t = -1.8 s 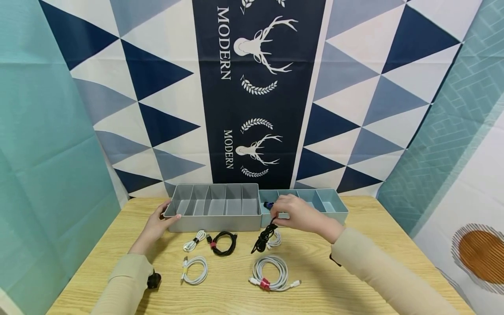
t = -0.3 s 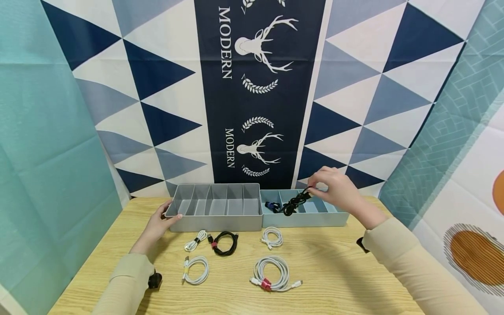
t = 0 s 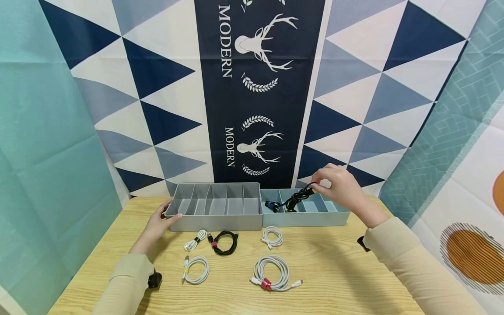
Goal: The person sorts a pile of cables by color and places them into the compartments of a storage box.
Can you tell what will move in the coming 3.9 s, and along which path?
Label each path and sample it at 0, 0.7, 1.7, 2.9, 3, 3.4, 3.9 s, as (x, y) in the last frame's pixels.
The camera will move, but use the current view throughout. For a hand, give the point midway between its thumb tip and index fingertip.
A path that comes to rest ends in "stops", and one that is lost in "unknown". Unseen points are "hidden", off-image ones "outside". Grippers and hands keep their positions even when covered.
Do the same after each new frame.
bundled thin black cable: (298, 198) (309, 189) (317, 192) (317, 195) (318, 196) (315, 201) (315, 202)
right hand: (321, 185) (332, 179) (339, 184) (340, 189) (340, 191) (335, 196) (333, 197)

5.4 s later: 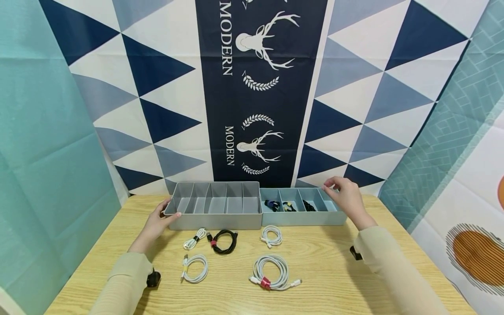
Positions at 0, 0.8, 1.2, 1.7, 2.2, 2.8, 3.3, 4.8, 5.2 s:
right hand: (333, 187) (327, 183) (322, 183) (313, 187) (303, 190) (285, 202) (269, 214) (249, 240) (247, 248)

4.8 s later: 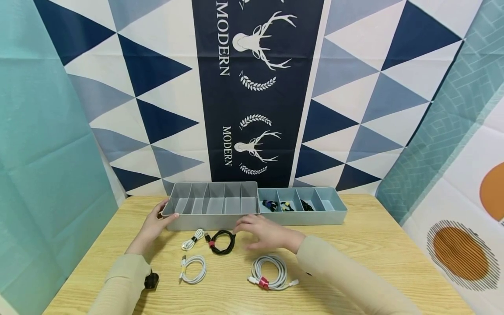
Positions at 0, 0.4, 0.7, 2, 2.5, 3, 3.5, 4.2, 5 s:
coiled black cable with red tie: (221, 242) (221, 242) (221, 241) (232, 245) (234, 241) (238, 239) (244, 238) (247, 234) (253, 222)
right hand: (247, 240) (245, 248) (244, 249) (248, 248) (248, 241) (247, 236) (250, 230) (256, 224) (262, 214)

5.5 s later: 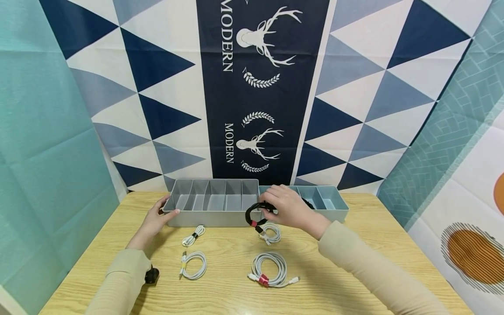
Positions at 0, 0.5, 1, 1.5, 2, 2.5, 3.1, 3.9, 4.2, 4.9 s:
coiled black cable with red tie: (259, 214) (266, 205) (278, 193) (295, 183) (307, 179) (317, 176) (326, 174) (332, 176) (335, 179) (338, 185)
right hand: (269, 206) (277, 196) (292, 184) (309, 176) (323, 173) (334, 171) (343, 168) (350, 171) (352, 174) (352, 182)

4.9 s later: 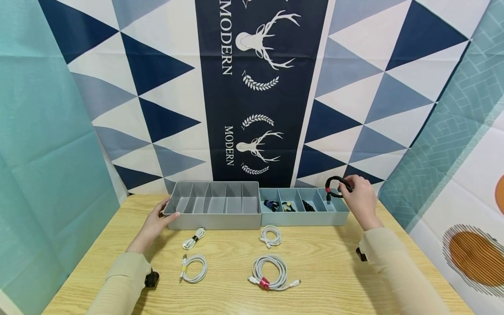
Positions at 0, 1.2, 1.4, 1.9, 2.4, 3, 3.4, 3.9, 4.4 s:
coiled black cable with red tie: (338, 187) (333, 198) (332, 198) (332, 202) stops
right hand: (352, 183) (346, 193) (345, 193) (344, 195) (345, 197) (347, 199) (348, 202) stops

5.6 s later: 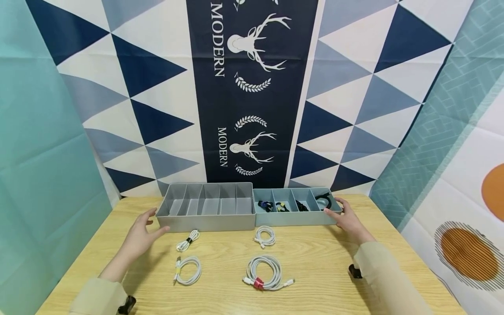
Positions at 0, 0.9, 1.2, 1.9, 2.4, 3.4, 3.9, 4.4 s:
coiled white cable with yellow tie: (188, 270) (188, 270) (188, 270) (188, 271) (188, 271) (191, 261) (191, 254) (190, 243)
left hand: (170, 217) (189, 245) (190, 256) (193, 263) (192, 265) (192, 254) (195, 246) (195, 237)

